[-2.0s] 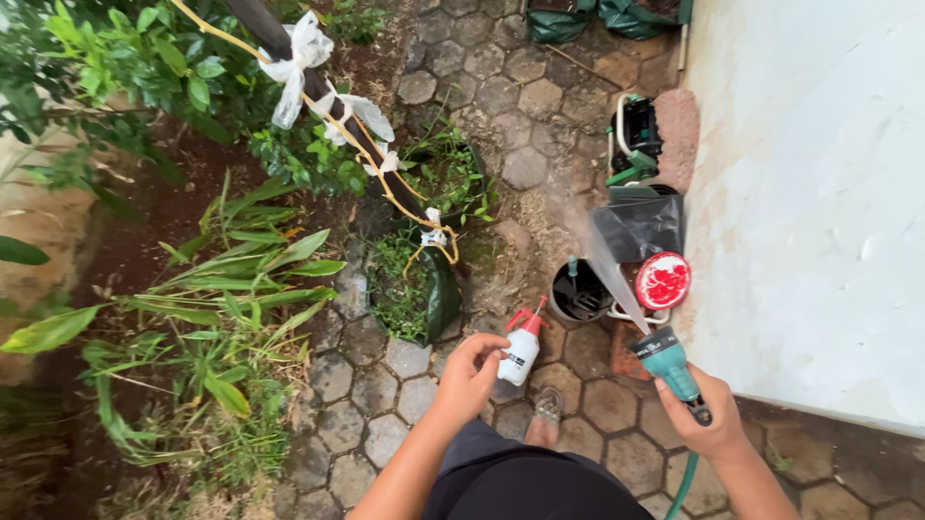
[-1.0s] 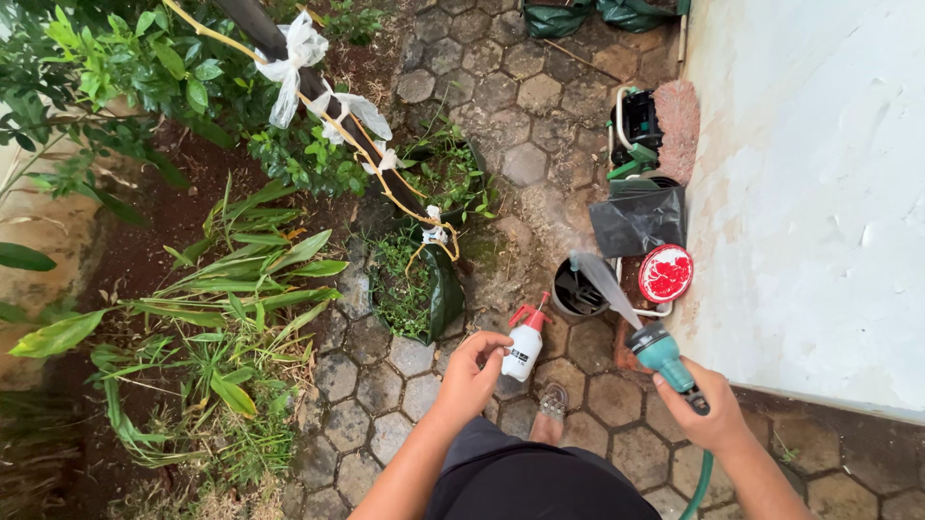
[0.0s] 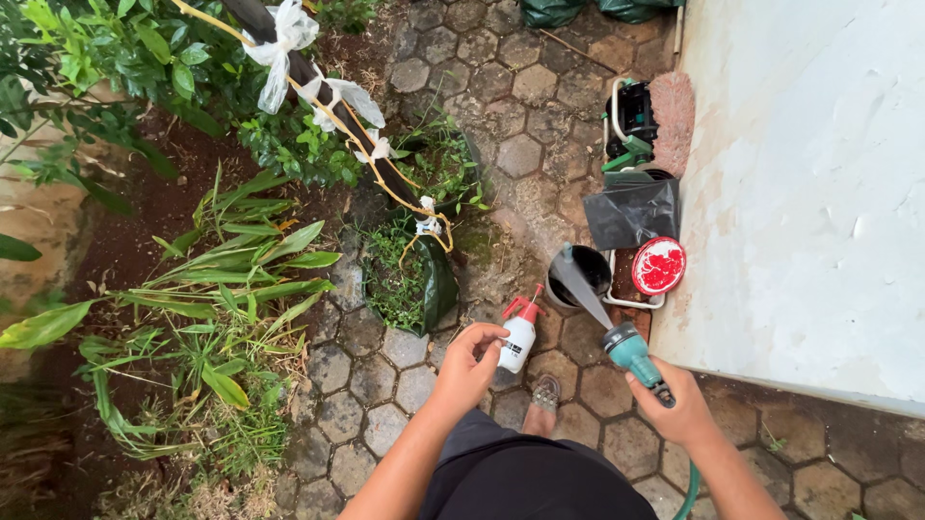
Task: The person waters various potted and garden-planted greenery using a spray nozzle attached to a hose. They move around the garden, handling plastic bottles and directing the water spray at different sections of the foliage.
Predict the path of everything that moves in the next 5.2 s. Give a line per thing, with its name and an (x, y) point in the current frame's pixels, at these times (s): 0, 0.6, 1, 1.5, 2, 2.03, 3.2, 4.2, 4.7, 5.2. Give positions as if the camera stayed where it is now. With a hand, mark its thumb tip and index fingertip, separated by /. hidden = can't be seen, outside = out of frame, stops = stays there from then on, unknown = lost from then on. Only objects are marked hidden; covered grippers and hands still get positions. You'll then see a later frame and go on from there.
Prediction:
teal spray nozzle with green hose: (634, 358) (631, 357) (653, 354) (658, 353) (710, 338) (711, 339) (705, 309) (702, 303) (679, 301) (675, 305)
left hand: (498, 345)/(506, 338) (499, 345)/(507, 338) (500, 346)/(507, 338) (499, 345)/(507, 340) (496, 345)/(505, 337) (496, 345)/(505, 337) (500, 327)/(509, 321) (501, 324)/(508, 318) (507, 325)/(516, 319) (509, 326)/(521, 320)
right hand: (630, 378)/(639, 386) (626, 375)/(632, 377) (645, 372)/(647, 370) (651, 372)/(651, 364) (694, 352)/(696, 356) (694, 352)/(696, 356) (685, 323)/(679, 306) (682, 314)/(675, 302) (668, 317)/(665, 305) (665, 324)/(664, 315)

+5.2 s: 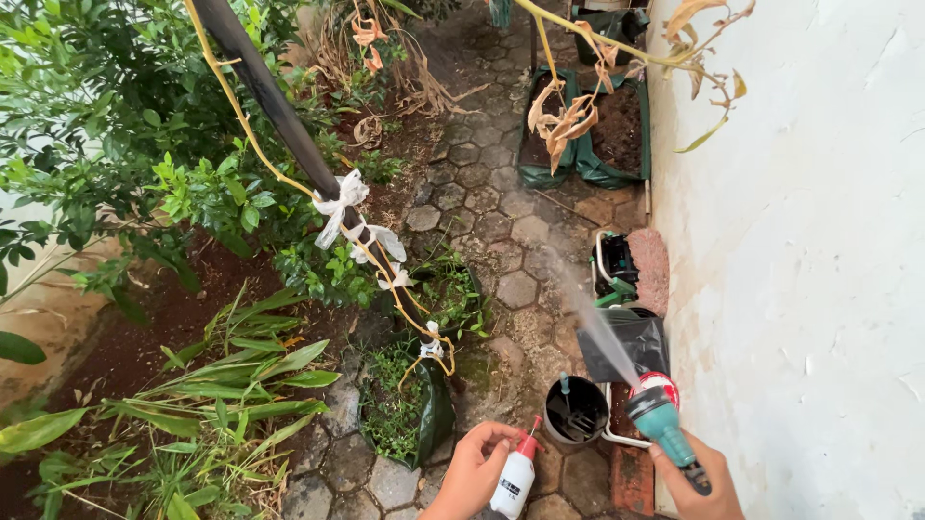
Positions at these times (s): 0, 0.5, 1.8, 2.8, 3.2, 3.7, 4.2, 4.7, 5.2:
teal spray nozzle with green hose: (665, 432) (657, 451) (661, 448) (669, 434) (675, 435) (680, 437) (655, 445) (639, 452) (642, 451)
right hand: (657, 451)/(656, 442) (648, 470)/(644, 457) (652, 465)/(649, 461) (658, 451)/(658, 450) (664, 453)/(664, 453) (668, 453)/(670, 458) (648, 464)/(648, 464) (635, 477)/(637, 478) (639, 476)/(640, 473)

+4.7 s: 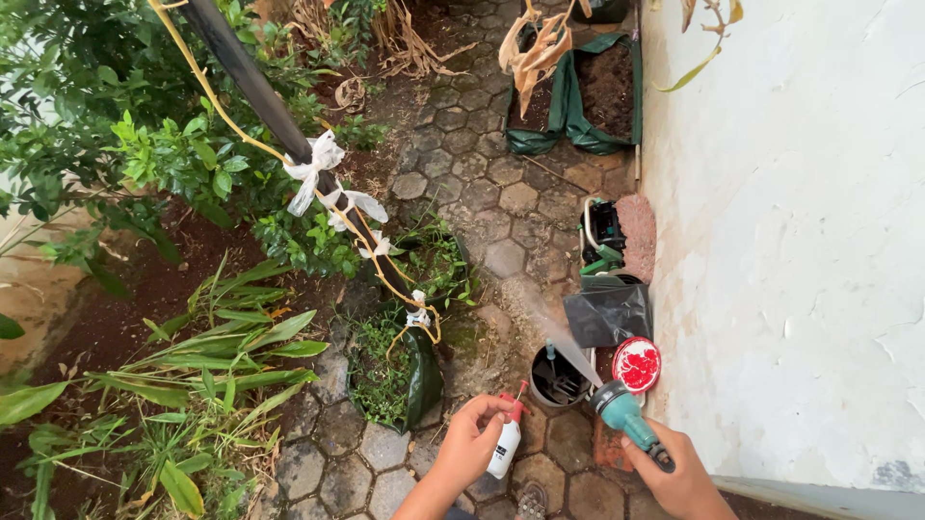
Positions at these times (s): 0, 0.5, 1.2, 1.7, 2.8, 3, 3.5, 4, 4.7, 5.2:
teal spray nozzle with green hose: (630, 419) (633, 418) (635, 427) (639, 427) (673, 422) (672, 423) (687, 419) (689, 422) (652, 423) (691, 417)
left hand: (503, 416)/(512, 411) (502, 419)/(512, 413) (504, 427)/(514, 418) (506, 428)/(514, 420) (505, 430)/(514, 423) (505, 430)/(514, 423) (505, 427)/(513, 422) (504, 429)/(513, 422) (489, 429)/(499, 422) (489, 431)/(498, 424)
right hand: (626, 443)/(627, 444) (630, 442)/(631, 439) (633, 451)/(636, 452) (637, 452)/(638, 449) (664, 440)/(667, 445) (663, 441)/(666, 446) (676, 433)/(678, 433) (677, 435)/(678, 435) (643, 443)/(643, 439) (676, 431)/(680, 432)

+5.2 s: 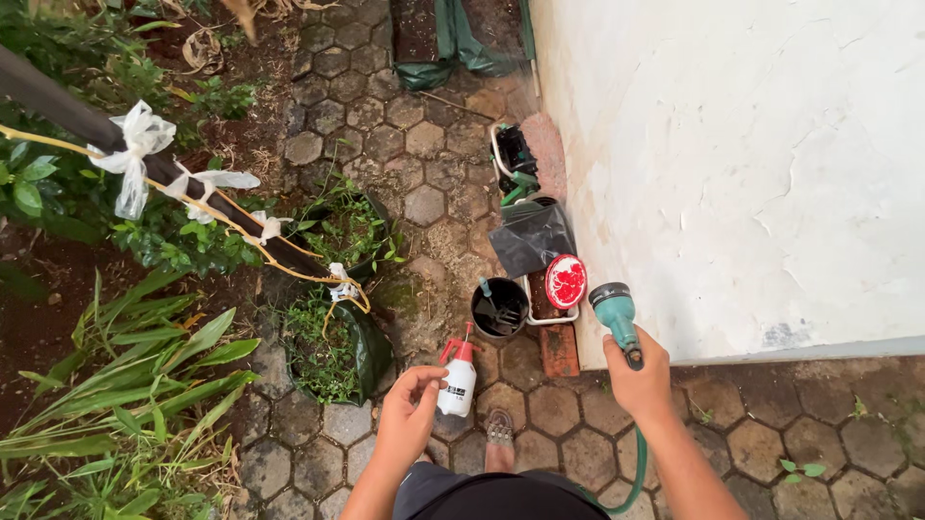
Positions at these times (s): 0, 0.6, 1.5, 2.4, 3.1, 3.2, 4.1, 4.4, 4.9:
teal spray nozzle with green hose: (619, 319) (618, 325) (556, 378) (569, 354) (589, 297) (584, 294) (589, 289) (587, 289) (605, 265)
left hand: (436, 384)/(444, 374) (433, 392)/(442, 382) (399, 426)/(409, 418) (410, 403)/(420, 393) (478, 347)/(484, 337) (489, 342)/(494, 332) stops
right hand: (608, 336)/(611, 336) (608, 344)/(613, 346) (551, 397)/(558, 396) (570, 377)/(573, 374) (590, 315)/(585, 310) (586, 312)/(584, 311) (588, 305)/(579, 302) (588, 305)/(578, 302) (596, 280)/(597, 287)

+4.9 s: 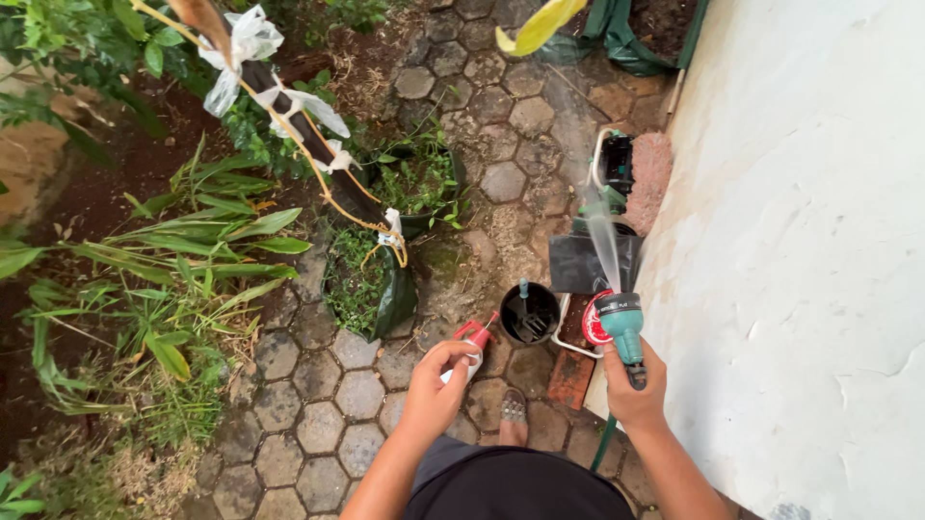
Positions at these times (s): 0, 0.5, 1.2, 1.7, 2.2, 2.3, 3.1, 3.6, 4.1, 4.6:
teal spray nozzle with green hose: (624, 334) (626, 343) (589, 363) (584, 362) (579, 364) (579, 364) (576, 361) (575, 365) (594, 359) (611, 354)
right hand: (607, 345)/(605, 351) (610, 352)/(609, 352) (586, 384)/(591, 389) (581, 382)/(588, 387) (576, 385)/(582, 390) (575, 384)/(582, 389) (573, 381)/(579, 386) (572, 386)/(578, 389) (585, 376)/(588, 378) (600, 370)/(602, 366)

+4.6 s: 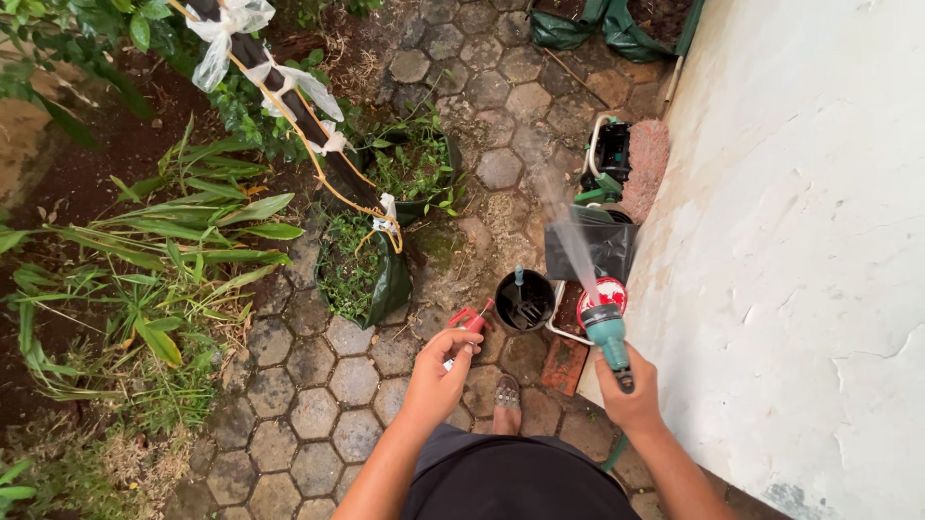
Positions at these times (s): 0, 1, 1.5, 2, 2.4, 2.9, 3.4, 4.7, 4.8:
teal spray nozzle with green hose: (610, 341) (623, 350) (618, 354) (630, 357) (630, 358) (613, 361) (614, 356) (604, 352) (594, 355)
left hand: (470, 349)/(479, 342) (470, 346)/(479, 340) (470, 346)/(479, 340) (470, 348)/(478, 340) (468, 346)/(478, 339) (473, 338)/(481, 334) (469, 338)/(480, 332) (466, 331)/(477, 323) (466, 331)/(477, 324)

